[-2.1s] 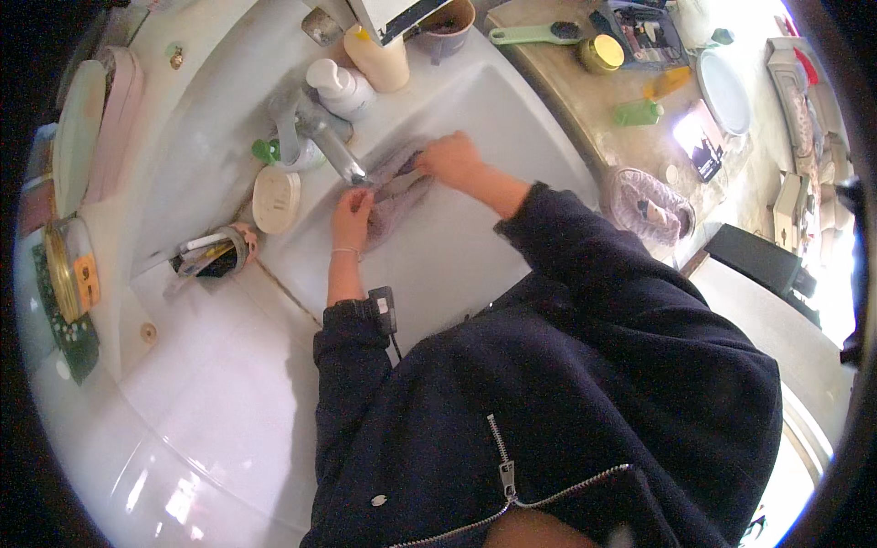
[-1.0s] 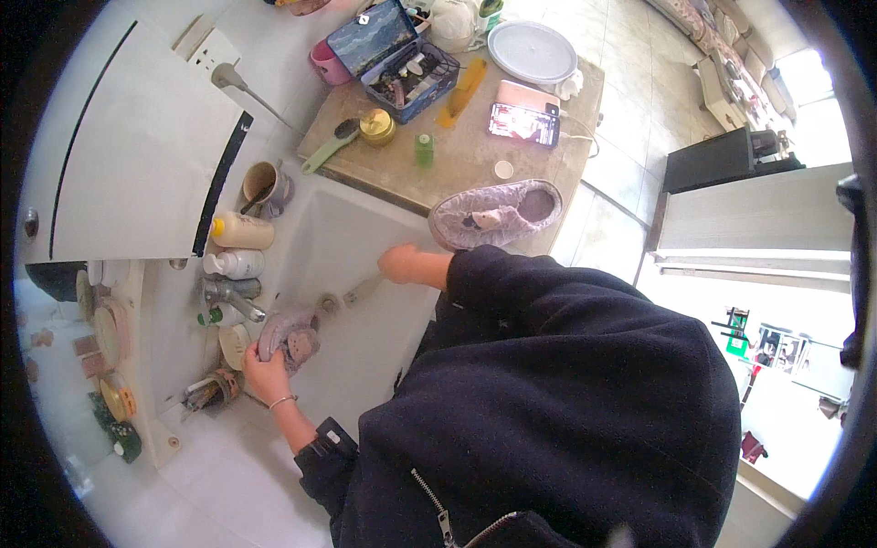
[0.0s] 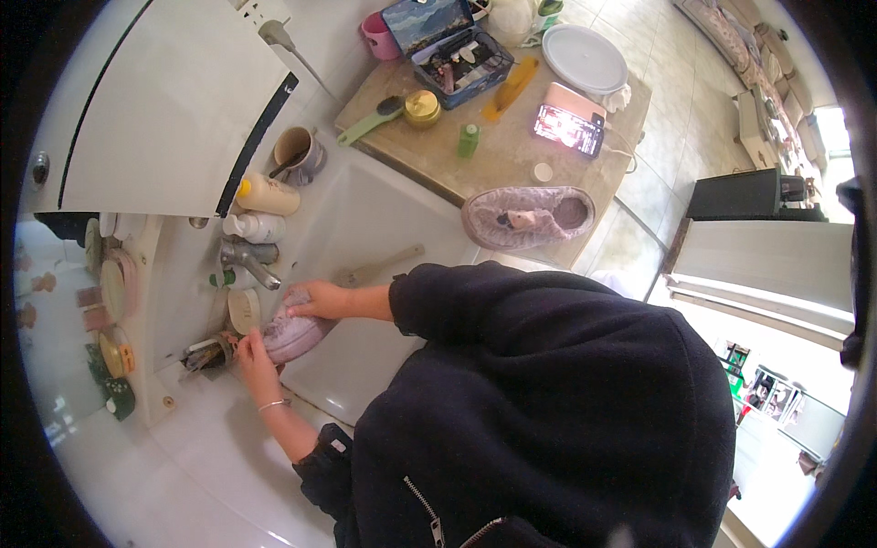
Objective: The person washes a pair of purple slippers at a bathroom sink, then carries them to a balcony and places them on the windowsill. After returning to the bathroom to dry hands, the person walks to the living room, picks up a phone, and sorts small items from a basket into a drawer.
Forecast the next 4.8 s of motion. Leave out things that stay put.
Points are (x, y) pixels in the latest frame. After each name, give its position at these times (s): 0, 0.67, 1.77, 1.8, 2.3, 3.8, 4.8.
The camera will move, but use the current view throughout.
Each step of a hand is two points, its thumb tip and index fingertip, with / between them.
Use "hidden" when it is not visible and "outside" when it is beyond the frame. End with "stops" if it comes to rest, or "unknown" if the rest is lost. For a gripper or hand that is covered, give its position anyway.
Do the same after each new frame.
purple fuzzy slipper: (295, 332) (306, 301) (328, 273) (328, 273) (330, 275) (296, 378) (304, 355)
pale long-handled scrub brush: (381, 264) hidden hidden hidden hidden (357, 283) (322, 356)
left hand: (256, 332)/(252, 333) (290, 312)/(271, 298) (303, 282)/(294, 274) (306, 282)/(295, 275) (302, 286)/(298, 283) (314, 402)/(282, 379) (317, 385)/(290, 362)
right hand: (289, 317)/(285, 304) (287, 268)/(301, 275) (312, 244)/(319, 258) (313, 243)/(318, 258) (317, 247)/(326, 258) (386, 270)/(377, 262) (341, 339)/(299, 308)

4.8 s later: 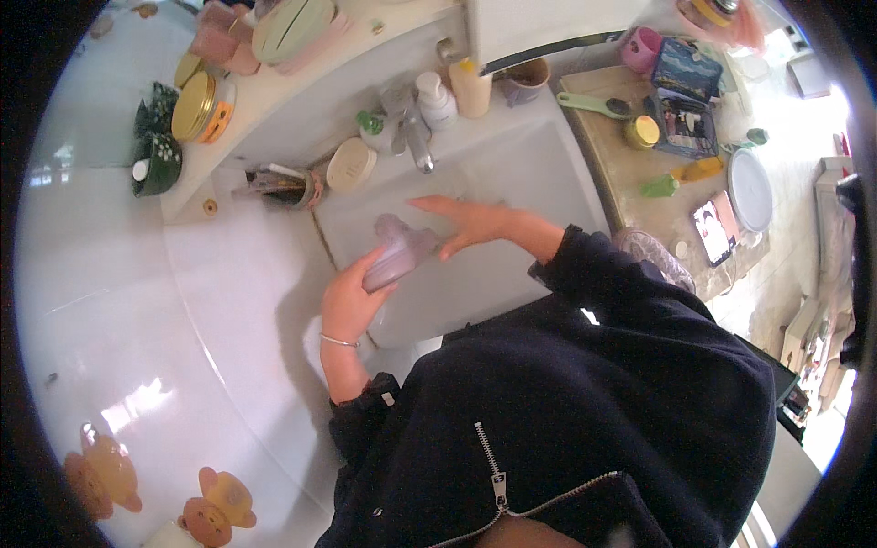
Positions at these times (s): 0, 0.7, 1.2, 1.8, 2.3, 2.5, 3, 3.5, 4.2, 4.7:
purple fuzzy slipper: (400, 252) (437, 226) (420, 219) (405, 203) (424, 221) (441, 219) (452, 208) (432, 195) (437, 222) (455, 248)
left hand: (391, 288)/(380, 248) (394, 198)/(371, 180) (340, 207)/(384, 175) (306, 218)/(338, 167) (387, 191)/(418, 187) (421, 174)/(450, 180) (429, 166)/(459, 179) (325, 210)/(384, 184) (406, 236)/(383, 183) (449, 230)/(431, 223)
right hand: (444, 260)/(415, 203) (428, 218)/(436, 184) (409, 204)/(428, 195) (489, 193)/(467, 179) (453, 190)/(443, 212) (431, 211)/(427, 206) (440, 192)/(440, 194) (513, 164)/(503, 167) (443, 216)/(452, 179) (425, 226)/(434, 202)

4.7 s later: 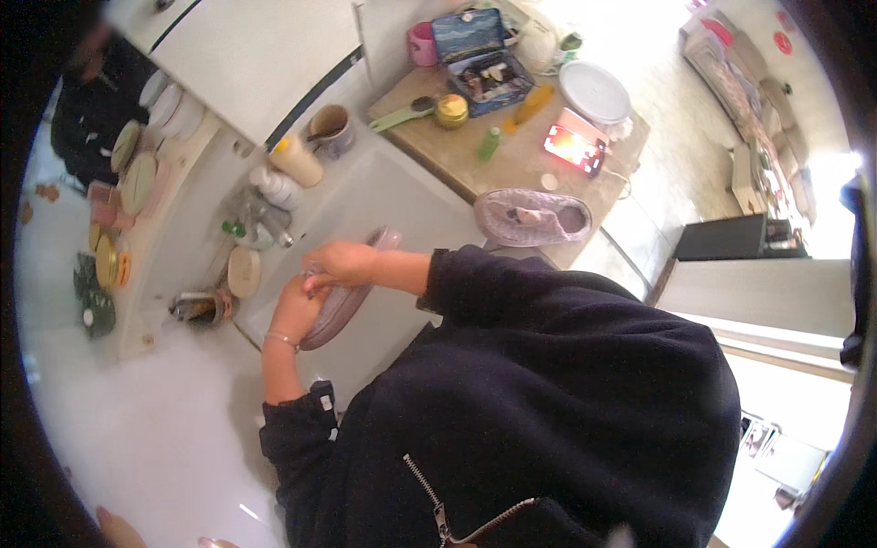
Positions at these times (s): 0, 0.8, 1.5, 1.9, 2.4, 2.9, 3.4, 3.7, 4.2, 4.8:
purple fuzzy slipper: (343, 296) (363, 289) (341, 283) (346, 291) (359, 274) (445, 215) (624, 275) (690, 294) (731, 288) (735, 179)
purple fuzzy slipper: (533, 218) (533, 218) (533, 218) (533, 218) (528, 216) (553, 269) (588, 337) (651, 336) (704, 321) (740, 203)
left hand: (326, 283)/(315, 286) (319, 261)/(325, 275) (301, 264)/(308, 285) (323, 270)/(317, 288) (331, 264)/(310, 270) (415, 251)/(402, 245) (610, 299)/(611, 290) (680, 305)/(682, 297) (723, 293)/(725, 284) (736, 193)/(740, 187)
right hand: (307, 290)/(311, 268) (315, 271)/(329, 269) (327, 278)/(339, 264) (344, 278)/(340, 254) (534, 204)/(549, 196) (539, 271)/(529, 216) (606, 314)/(633, 275) (671, 318)/(693, 296) (710, 302)/(717, 293) (737, 203)/(738, 199)

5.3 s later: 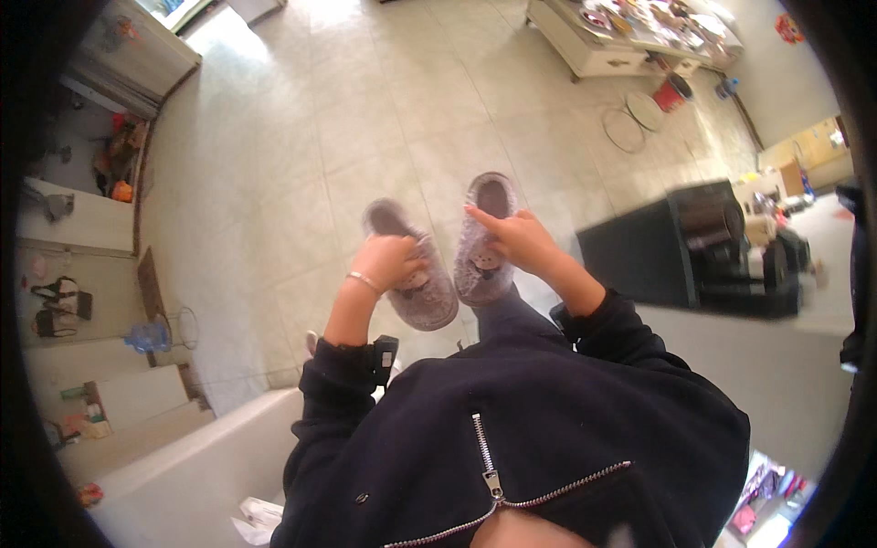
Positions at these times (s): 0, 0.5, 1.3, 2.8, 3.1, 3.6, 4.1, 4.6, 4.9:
purple fuzzy slipper: (411, 267) (259, 198) (242, 45) outside outside outside outside outside outside
purple fuzzy slipper: (486, 238) (489, 95) outside outside outside outside outside outside outside
left hand: (427, 264)/(405, 257) (233, 198)/(234, 212) (224, 43)/(223, 54) outside outside outside outside outside outside
right hand: (493, 245)/(471, 212) (495, 82)/(495, 59) outside outside outside outside outside outside outside

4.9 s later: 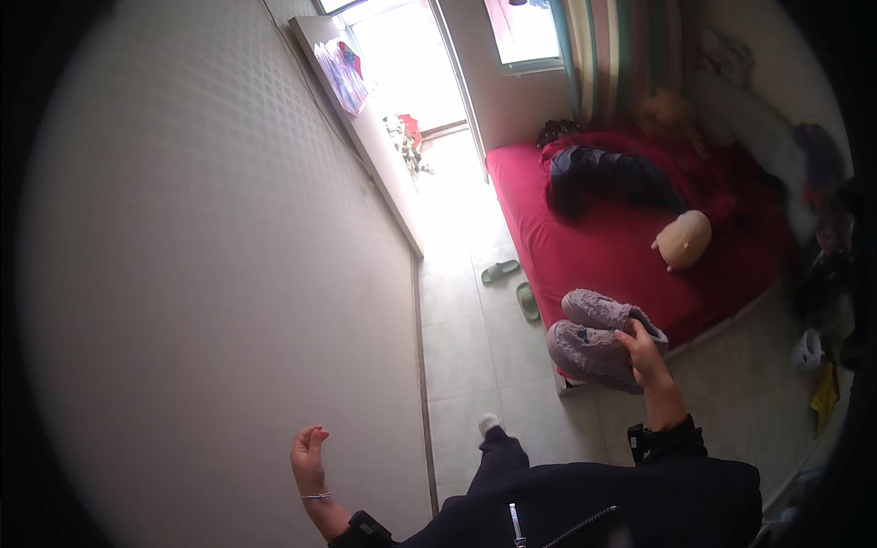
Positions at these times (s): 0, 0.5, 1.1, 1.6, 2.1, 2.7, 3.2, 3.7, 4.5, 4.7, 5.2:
purple fuzzy slipper: (607, 311) (531, 191) (449, 105) (425, 95) (414, 93) (421, 89) (405, 94) (399, 100) (404, 101) stops
purple fuzzy slipper: (598, 356) (520, 221) (442, 122) (423, 105) (417, 99) (423, 95) (410, 98) (402, 103) (408, 105) stops
left hand: (314, 427)/(318, 426) (369, 223)/(370, 226) (370, 146)/(372, 148) (389, 123)/(389, 125) (390, 111)/(389, 112) (371, 103)/(359, 102) (342, 98)/(335, 91) (331, 99)/(325, 93) (332, 98)/(327, 93) (331, 99)/(327, 94) (346, 89)/(340, 81)
right hand: (620, 327)/(618, 314) (540, 195)/(538, 196) (453, 109)/(455, 109) (430, 94)/(430, 96) (421, 91)/(422, 93) (426, 85)/(426, 88) (412, 89)/(411, 93) (404, 95)/(404, 98) (410, 97)/(408, 100) stops

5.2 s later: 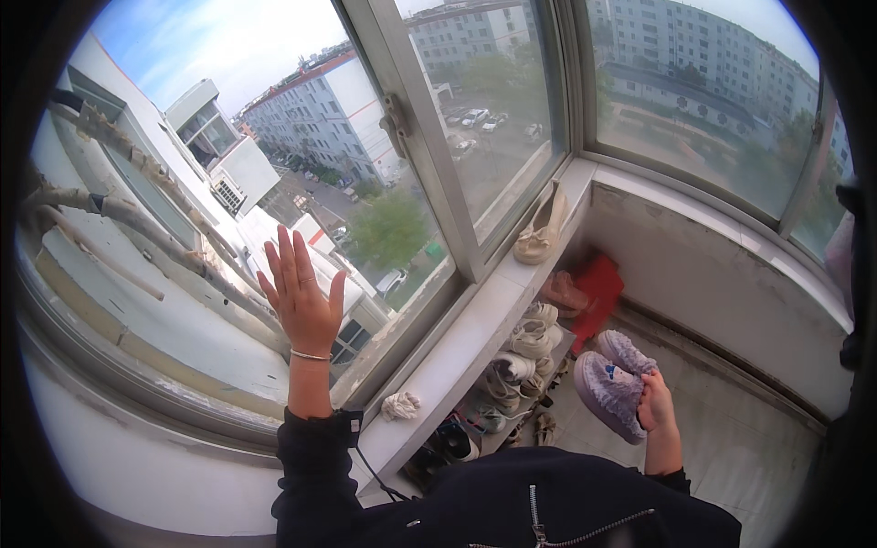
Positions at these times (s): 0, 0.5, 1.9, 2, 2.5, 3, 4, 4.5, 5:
purple fuzzy slipper: (626, 353) (684, 351) (616, 318) (645, 320) (717, 213) (694, 209) (703, 210) (696, 208) (707, 199)
purple fuzzy slipper: (611, 395) (664, 383) (614, 366) (641, 367) (700, 260) (678, 253) (755, 245) stops
left hand: (338, 273)/(292, 239) (323, 215)/(290, 176) (410, 344)/(398, 317) (443, 341)/(433, 309) (595, 311)/(580, 279) (650, 243)/(642, 227) (688, 194)/(685, 191) (683, 195)/(680, 191) (699, 176)/(698, 168)
right hand: (645, 375)/(642, 361) (689, 363)/(687, 353) (651, 335)/(650, 324) (677, 335)/(675, 324) (720, 227)/(717, 216) (687, 225)/(684, 211) (764, 235)/(771, 224) (757, 242)/(763, 230) (777, 275)/(780, 272)

